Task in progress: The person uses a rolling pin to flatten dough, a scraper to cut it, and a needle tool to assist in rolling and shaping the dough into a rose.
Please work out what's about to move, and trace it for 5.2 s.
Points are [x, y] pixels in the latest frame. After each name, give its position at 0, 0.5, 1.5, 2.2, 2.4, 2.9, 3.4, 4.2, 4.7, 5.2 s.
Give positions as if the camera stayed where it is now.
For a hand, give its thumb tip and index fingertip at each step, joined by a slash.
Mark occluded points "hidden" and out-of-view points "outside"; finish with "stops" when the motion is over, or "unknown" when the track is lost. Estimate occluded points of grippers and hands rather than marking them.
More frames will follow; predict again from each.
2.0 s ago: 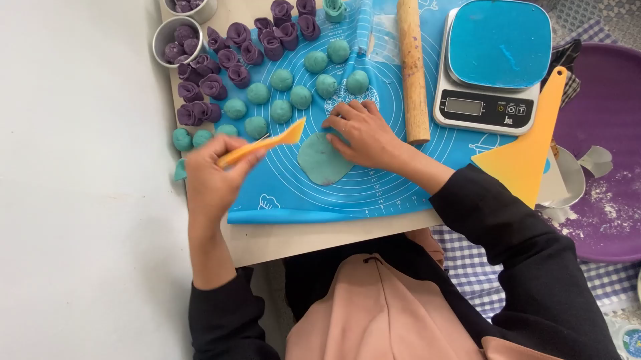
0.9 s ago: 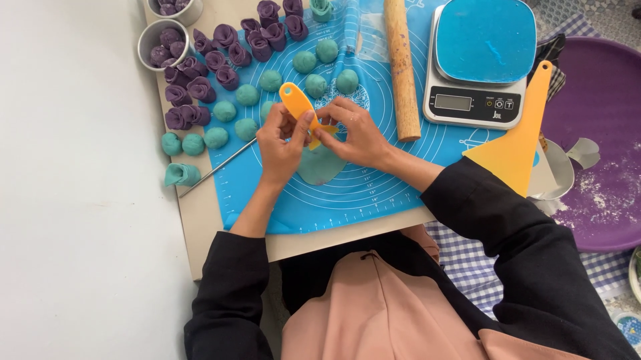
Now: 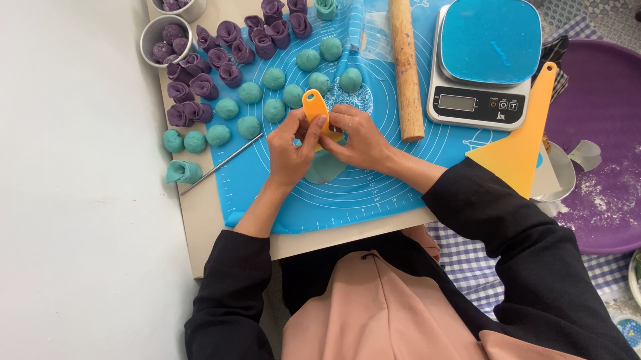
small yellow scraper: [319, 118] [314, 113] [322, 119] [328, 114] [328, 117] [330, 122] [347, 105] [318, 140] [279, 131] [296, 127]
left hand: [323, 120]/[321, 115] [311, 120]/[312, 114] [318, 124]/[317, 112] [332, 127]/[327, 118] [333, 126]/[328, 121] [336, 131]/[328, 136] [297, 112]/[318, 120] [344, 145]/[336, 108] [292, 113]/[288, 129] [308, 118]/[303, 130]
right hand: [312, 138]/[320, 133] [312, 133]/[320, 125] [315, 131]/[322, 123] [317, 128]/[325, 126] [319, 133]/[324, 130] [324, 137]/[325, 134] [341, 120]/[342, 115] [321, 143]/[312, 123] [312, 166]/[304, 109] [313, 185]/[303, 127]

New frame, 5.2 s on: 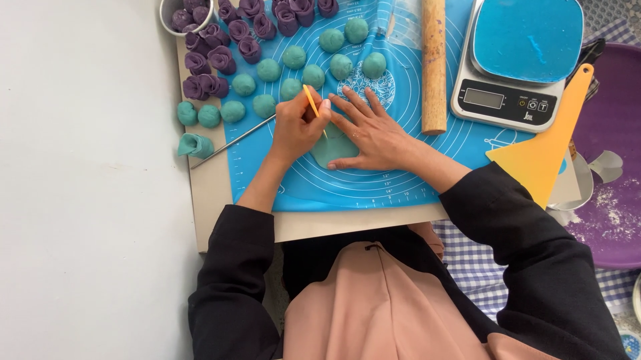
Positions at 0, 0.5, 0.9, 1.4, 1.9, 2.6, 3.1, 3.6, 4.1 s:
small yellow scraper: [314, 109] [326, 109] [323, 104] [324, 99] [290, 102] [333, 150] [340, 157] [298, 115] [300, 126]
left hand: [328, 100]/[321, 113] [338, 104]/[322, 121] [336, 99]/[318, 118] [329, 98]/[319, 97] [320, 97]/[309, 112] [350, 158]/[347, 162] [351, 169]/[345, 176] [323, 119]/[331, 134] [330, 132]/[308, 139]
right hand: [326, 170]/[320, 110] [326, 168]/[323, 113] [325, 169]/[322, 112] [326, 171]/[321, 111] [329, 175]/[323, 106] [344, 188]/[320, 113] [348, 198]/[319, 121] [350, 193]/[323, 111] [345, 188]/[323, 109]

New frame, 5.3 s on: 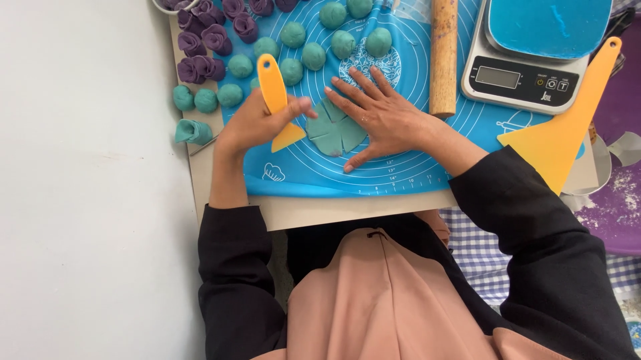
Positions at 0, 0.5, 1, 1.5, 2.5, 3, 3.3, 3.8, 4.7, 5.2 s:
small yellow scraper: [277, 103] [311, 114] [324, 117] [329, 119] [276, 117] [285, 99] stops
thin metal needle tool: [205, 146] [205, 146] [205, 146] [205, 146] [205, 146] [205, 146] [205, 146] [244, 116] [291, 115] [294, 114]
left hand: [310, 103]/[314, 119] [346, 115]/[331, 132] [361, 133]/[341, 140] [364, 131]/[344, 146] [294, 119]/[267, 125] [333, 120]/[337, 98] [337, 114]/[335, 110] [241, 117]/[248, 113] [310, 115]/[313, 116] [315, 115]/[319, 115]
right hand: [348, 173]/[326, 91] [344, 175]/[325, 93] [345, 175]/[326, 94] [346, 171]/[326, 91] [344, 110]/[337, 95] [345, 110]/[338, 98] [344, 114]/[333, 88] [346, 107]/[339, 92] [352, 97]/[341, 91] [360, 106]/[344, 120]

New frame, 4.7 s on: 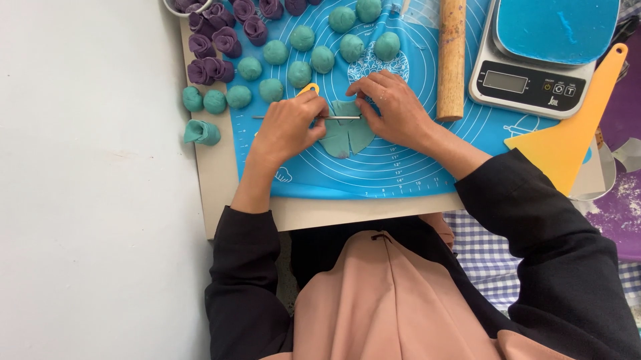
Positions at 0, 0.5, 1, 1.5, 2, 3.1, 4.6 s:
thin metal needle tool: [306, 117] [311, 116] [311, 113] [316, 109] [313, 106] [312, 99] [327, 93]
left hand: [318, 118]/[320, 119] [322, 117]/[327, 118] [326, 121]/[330, 120] [336, 132]/[332, 122] [332, 125]/[336, 103] [332, 117]/[335, 90] [328, 99]/[331, 70]
right hand: [360, 100]/[349, 95] [368, 110]/[352, 123] [366, 113]/[352, 124] [364, 107]/[352, 113] [362, 109]/[357, 115] [365, 101]/[356, 91] [387, 73]/[368, 54]

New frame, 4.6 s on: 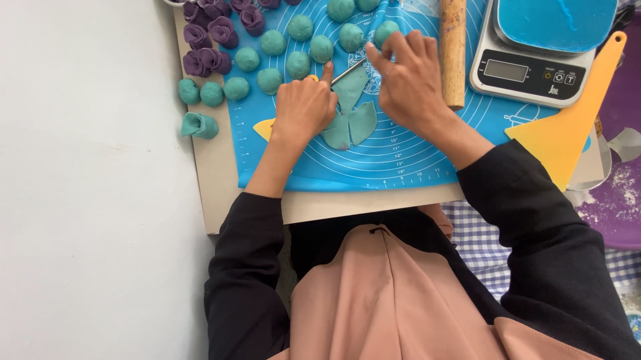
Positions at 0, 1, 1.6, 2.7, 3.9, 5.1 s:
thin metal needle tool: [329, 84] [302, 104] [297, 102] [304, 85] [342, 89] [350, 75]
left hand: [328, 91]/[331, 61] [321, 113]/[327, 109] [328, 115]/[326, 93] [325, 104]/[325, 71] [342, 102]/[341, 109] [343, 114]/[353, 85]
right hand: [389, 63]/[369, 43] [373, 108]/[340, 100] [354, 101]/[337, 86] [364, 72]/[342, 61] [379, 74]/[359, 79] [384, 77]/[368, 81]

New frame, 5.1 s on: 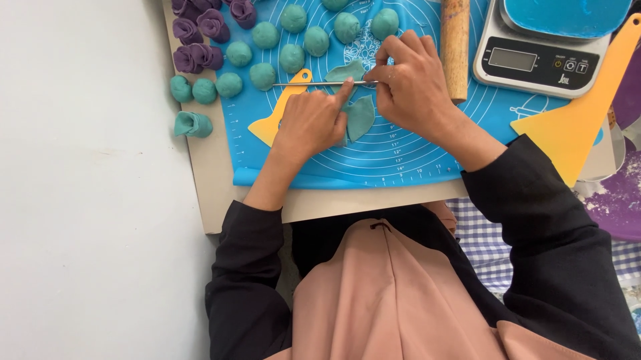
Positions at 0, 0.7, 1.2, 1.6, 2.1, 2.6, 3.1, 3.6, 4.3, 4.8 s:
flattened teal dough: [352, 108] [352, 108] [352, 108] [352, 108] [352, 108] [343, 111] [342, 118] [348, 120] [355, 116] [350, 119]
thin metal needle tool: [327, 83] [325, 81] [311, 84] [285, 87] [291, 88] [302, 80] stops
left hand: [339, 109]/[350, 78] [326, 87]/[328, 72] [307, 85]/[305, 86] [312, 77]/[306, 77] [283, 95]/[270, 109] [327, 88]/[328, 62] [337, 95]/[339, 95] [349, 115]/[337, 116] [347, 121]/[344, 119] [346, 128]/[339, 117]
right hand: [381, 70]/[364, 75] [380, 67]/[363, 58] [375, 59]/[363, 36] [369, 58]/[356, 40] [359, 69]/[349, 52] [353, 71]/[353, 71] [342, 111]/[341, 76] [350, 98]/[339, 77] [366, 96]/[345, 96] [355, 112]/[350, 105]

